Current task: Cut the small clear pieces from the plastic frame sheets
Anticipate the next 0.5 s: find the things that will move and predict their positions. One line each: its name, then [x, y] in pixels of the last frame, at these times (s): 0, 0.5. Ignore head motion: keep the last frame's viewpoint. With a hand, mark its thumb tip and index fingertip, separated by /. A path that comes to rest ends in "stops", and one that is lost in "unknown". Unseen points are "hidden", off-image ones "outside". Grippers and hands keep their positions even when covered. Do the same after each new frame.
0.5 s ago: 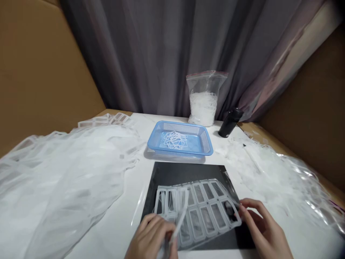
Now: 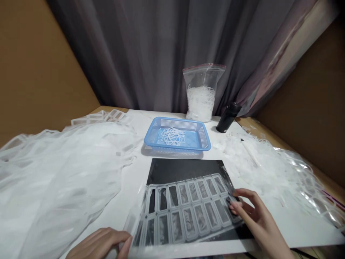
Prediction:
translucent plastic frame sheet: [186, 211] [193, 210]
right hand: [236, 203]/[236, 195] [257, 204]/[258, 198]

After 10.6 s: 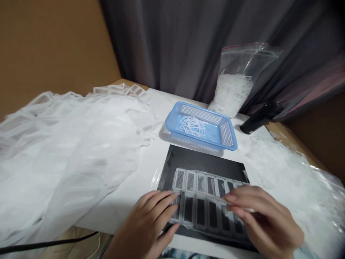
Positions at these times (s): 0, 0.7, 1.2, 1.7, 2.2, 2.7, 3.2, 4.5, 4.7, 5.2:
slim craft knife: [231, 204] [203, 199] [202, 206] [201, 213] [208, 214] [208, 213] [199, 220] [221, 204] [223, 211] [223, 211]
left hand: [178, 220]/[181, 207] [177, 217]/[179, 208] [178, 217]/[179, 209] [177, 214]/[180, 207] [178, 215]/[179, 207] [179, 213]/[180, 206] [178, 215]/[180, 206] [183, 217]/[186, 200] stops
right hand: [227, 207]/[222, 202] [213, 209]/[205, 203] unknown

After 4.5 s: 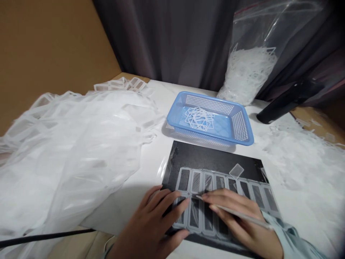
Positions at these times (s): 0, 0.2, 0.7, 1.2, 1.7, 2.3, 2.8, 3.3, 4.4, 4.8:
slim craft knife: [232, 212] [235, 220] [235, 221] [219, 230] [243, 200] [248, 202] [249, 210] [238, 233] [246, 200] [232, 234]
small clear plastic piece: hidden hidden hidden hidden [212, 166] [225, 165] stops
left hand: [187, 224]/[190, 204] [188, 224]/[191, 204] [187, 223]/[190, 204] [187, 222]/[189, 204] [185, 221]/[190, 206] [184, 219]/[189, 206] [184, 219]/[189, 207] [185, 224]/[191, 216] [184, 226]/[189, 218] [181, 225]/[188, 221]
right hand: [218, 210]/[202, 203] [219, 214]/[204, 205] [218, 214]/[203, 206] [219, 225]/[200, 211] [242, 187]/[223, 172] [231, 204]/[221, 198] [231, 208]/[218, 200] [236, 221]/[215, 209] [228, 201]/[218, 198] [230, 222]/[212, 210]

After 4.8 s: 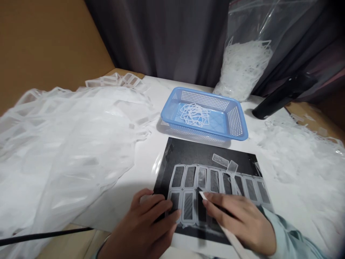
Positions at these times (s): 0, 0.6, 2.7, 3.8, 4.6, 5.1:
slim craft knife: [223, 227] [232, 215] [209, 248] [207, 236] [235, 243] [215, 252]
left hand: [174, 220]/[181, 216] [175, 221]/[179, 219] [162, 244]/[167, 231] [162, 233]/[169, 229] [166, 238]/[176, 230] [167, 235]/[179, 225]
right hand: [222, 215]/[205, 205] [225, 208]/[207, 201] [194, 248]/[181, 235] outside/[193, 216] [218, 235]/[207, 225] [205, 251]/[194, 240]

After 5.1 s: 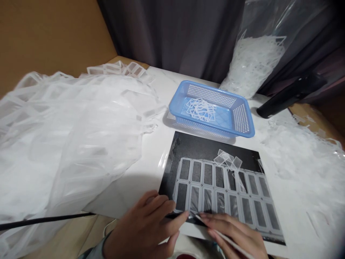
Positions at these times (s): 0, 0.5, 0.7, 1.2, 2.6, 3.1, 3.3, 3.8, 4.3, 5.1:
slim craft knife: [225, 238] [232, 234] [244, 230] [235, 236] [268, 219] [251, 240] [247, 241] [243, 243] [241, 242] [245, 234]
small clear plastic piece: hidden [203, 189] [207, 189] hidden [235, 178] [227, 183] stops
left hand: [176, 223]/[187, 214] [177, 224]/[187, 214] [178, 223]/[187, 214] [177, 223]/[186, 214] [178, 229]/[183, 220] [194, 225]/[200, 216] [193, 223]/[200, 215] [192, 222]/[200, 214] [193, 223]/[200, 214] [195, 224]/[201, 215]
right hand: [216, 236]/[204, 227] [225, 243]/[215, 209] [236, 225]/[225, 203] [222, 228]/[214, 223] [251, 210]/[243, 192] [231, 230]/[216, 219] [230, 234]/[214, 220] [229, 236]/[214, 222] [229, 236]/[214, 222] [233, 225]/[223, 200]

